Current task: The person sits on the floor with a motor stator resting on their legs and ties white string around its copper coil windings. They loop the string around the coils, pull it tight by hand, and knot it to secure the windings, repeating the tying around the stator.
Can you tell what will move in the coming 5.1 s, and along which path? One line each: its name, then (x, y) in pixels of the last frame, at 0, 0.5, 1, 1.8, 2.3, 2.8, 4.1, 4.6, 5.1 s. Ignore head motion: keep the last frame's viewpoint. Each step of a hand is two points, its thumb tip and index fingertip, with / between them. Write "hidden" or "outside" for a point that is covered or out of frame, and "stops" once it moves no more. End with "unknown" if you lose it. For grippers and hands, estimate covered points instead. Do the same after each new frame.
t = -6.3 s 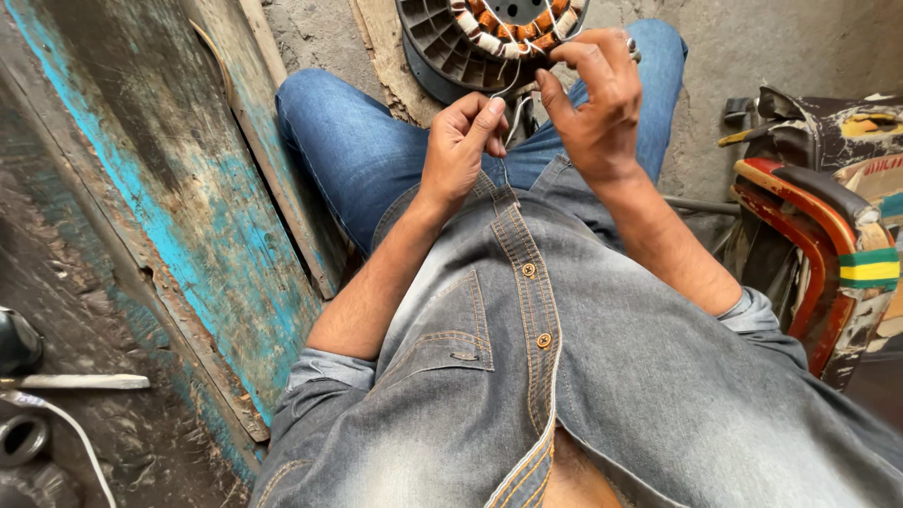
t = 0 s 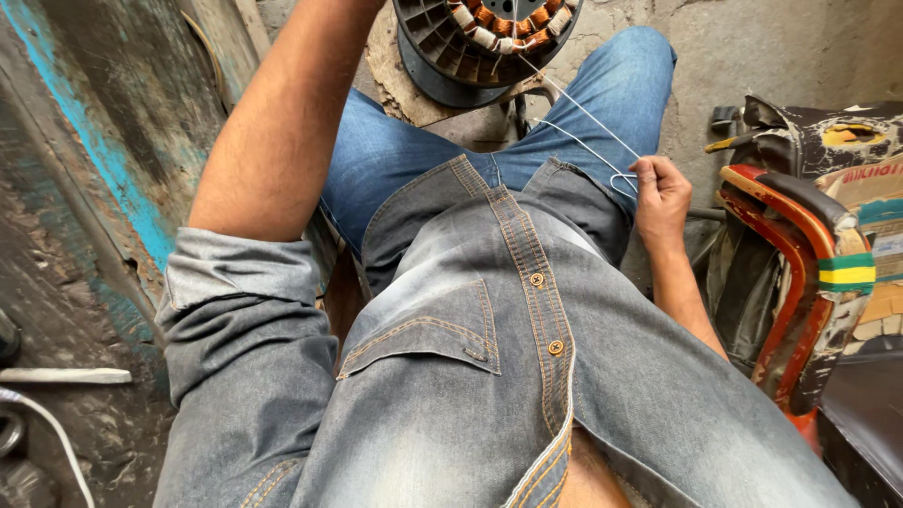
white string: (593, 119) (599, 128) (604, 135) (603, 136) (596, 133) (589, 126) (592, 130) (596, 131) (600, 139)
right hand: (633, 138)/(624, 150) (655, 158)/(651, 166) (666, 160)/(659, 167) (676, 167)/(669, 176) (654, 160)/(650, 171) (644, 165)/(641, 174) (649, 173)/(645, 180) (698, 170)/(693, 177) (729, 164)/(741, 194)

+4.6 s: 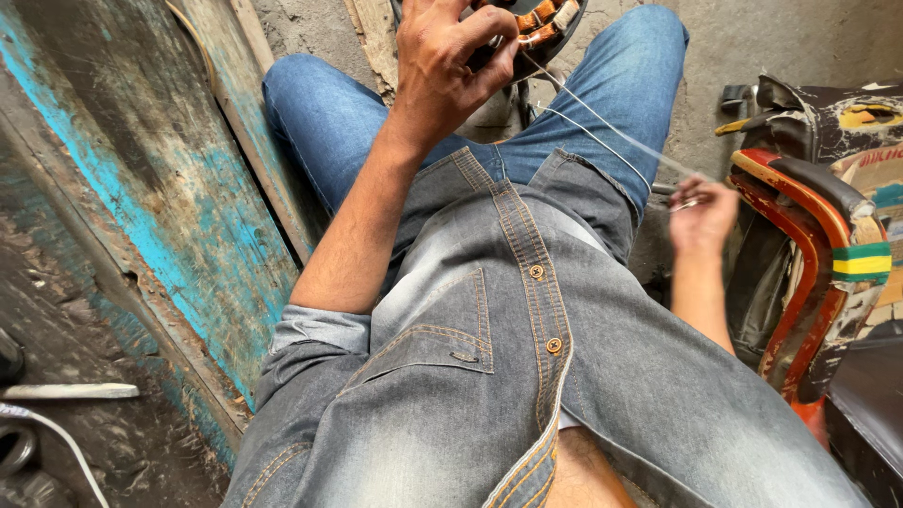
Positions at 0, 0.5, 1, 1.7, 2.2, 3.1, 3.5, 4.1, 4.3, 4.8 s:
white string: (607, 124) (610, 134) (588, 160) (588, 144) (590, 133) (591, 155) (610, 137) (649, 114) (618, 86) (641, 52)
left hand: (515, 43)/(510, 36) (507, 55)/(514, 42) (520, 46)/(520, 33) (513, 48)/(516, 31) (517, 39)/(514, 23) (516, 50)/(512, 15) (504, 34)/outside (572, 166)/(567, 171) (459, 93)/(463, 118) (552, 115)/(553, 90)
right hand: (712, 160)/(707, 169) (745, 155)/(757, 187) (642, 191)/(657, 209) (662, 164)/(668, 188) (669, 174)/(665, 194) (660, 178)/(659, 196) (734, 157)/(728, 186) (801, 75)/(764, 104) (798, 83)/(781, 107) (661, 100)/(656, 104)

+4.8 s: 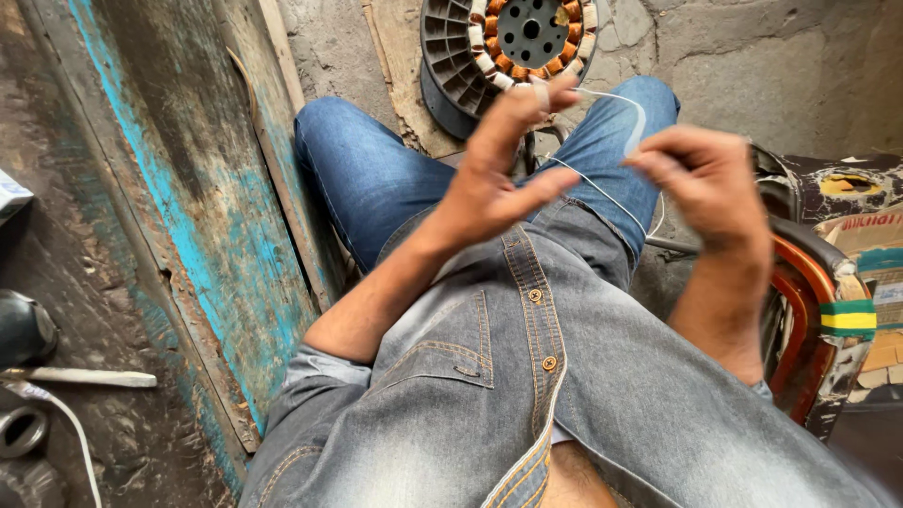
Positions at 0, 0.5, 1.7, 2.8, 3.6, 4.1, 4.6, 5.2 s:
white string: (632, 110) (631, 118) (511, 130) (576, 131) (572, 148) (536, 97) (521, 100) (515, 106)
left hand: (555, 154)/(557, 135) (483, 109)/(480, 133) (577, 193)/(565, 152) (410, 127)/(381, 87) (542, 167)/(544, 167) (505, 138)/(505, 149) (500, 139)/(499, 150) (496, 139)/(493, 150)
right hand: (651, 152)/(647, 156) (797, 125)/(796, 118) (587, 173)/(579, 160) (631, 136)/(633, 127) (557, 155)/(559, 144) (582, 62)/(584, 62) (551, 52)/(551, 46) (552, 73)/(552, 76)

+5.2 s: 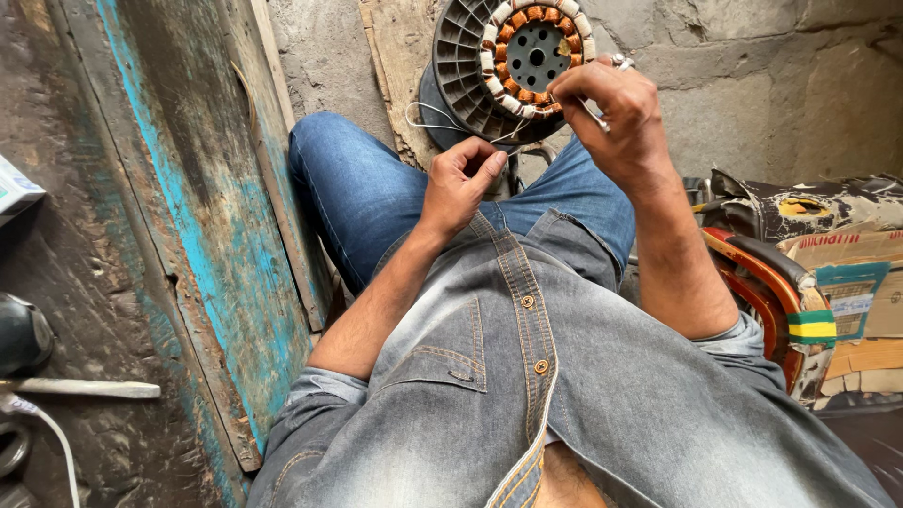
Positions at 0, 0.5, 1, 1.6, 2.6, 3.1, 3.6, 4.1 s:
white string: (522, 124) (520, 128) (530, 140) (534, 152) (528, 133) (518, 133) (526, 122) (523, 131)
left hand: (502, 155)/(498, 165) (502, 156)/(499, 166) (510, 152)/(523, 159) (523, 164)/(525, 170) (502, 153)/(498, 158) (516, 160)/(512, 165) (532, 142)/(520, 142) (527, 167)/(514, 169)
right hand: (560, 95)/(560, 96) (568, 99)/(568, 98) (566, 148)/(561, 146) (557, 155)/(560, 144) (563, 89)/(568, 83) (544, 87)/(538, 82) (539, 102)/(537, 91) (523, 177)/(510, 170)

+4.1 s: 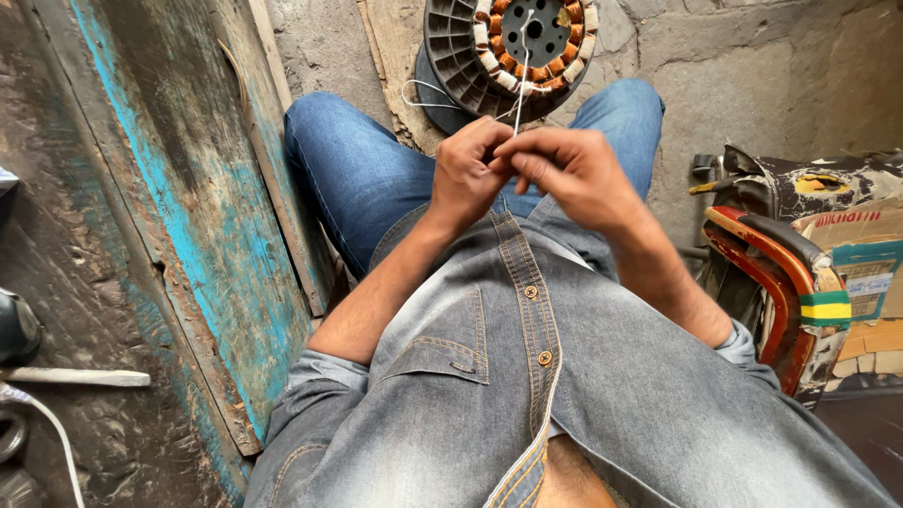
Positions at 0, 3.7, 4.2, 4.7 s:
white string: (519, 106) (599, 149) (592, 171) (588, 166)
right hand: (519, 156)/(506, 149) (678, 190)/(666, 218) (660, 253)/(655, 266) (652, 154)/(664, 141)

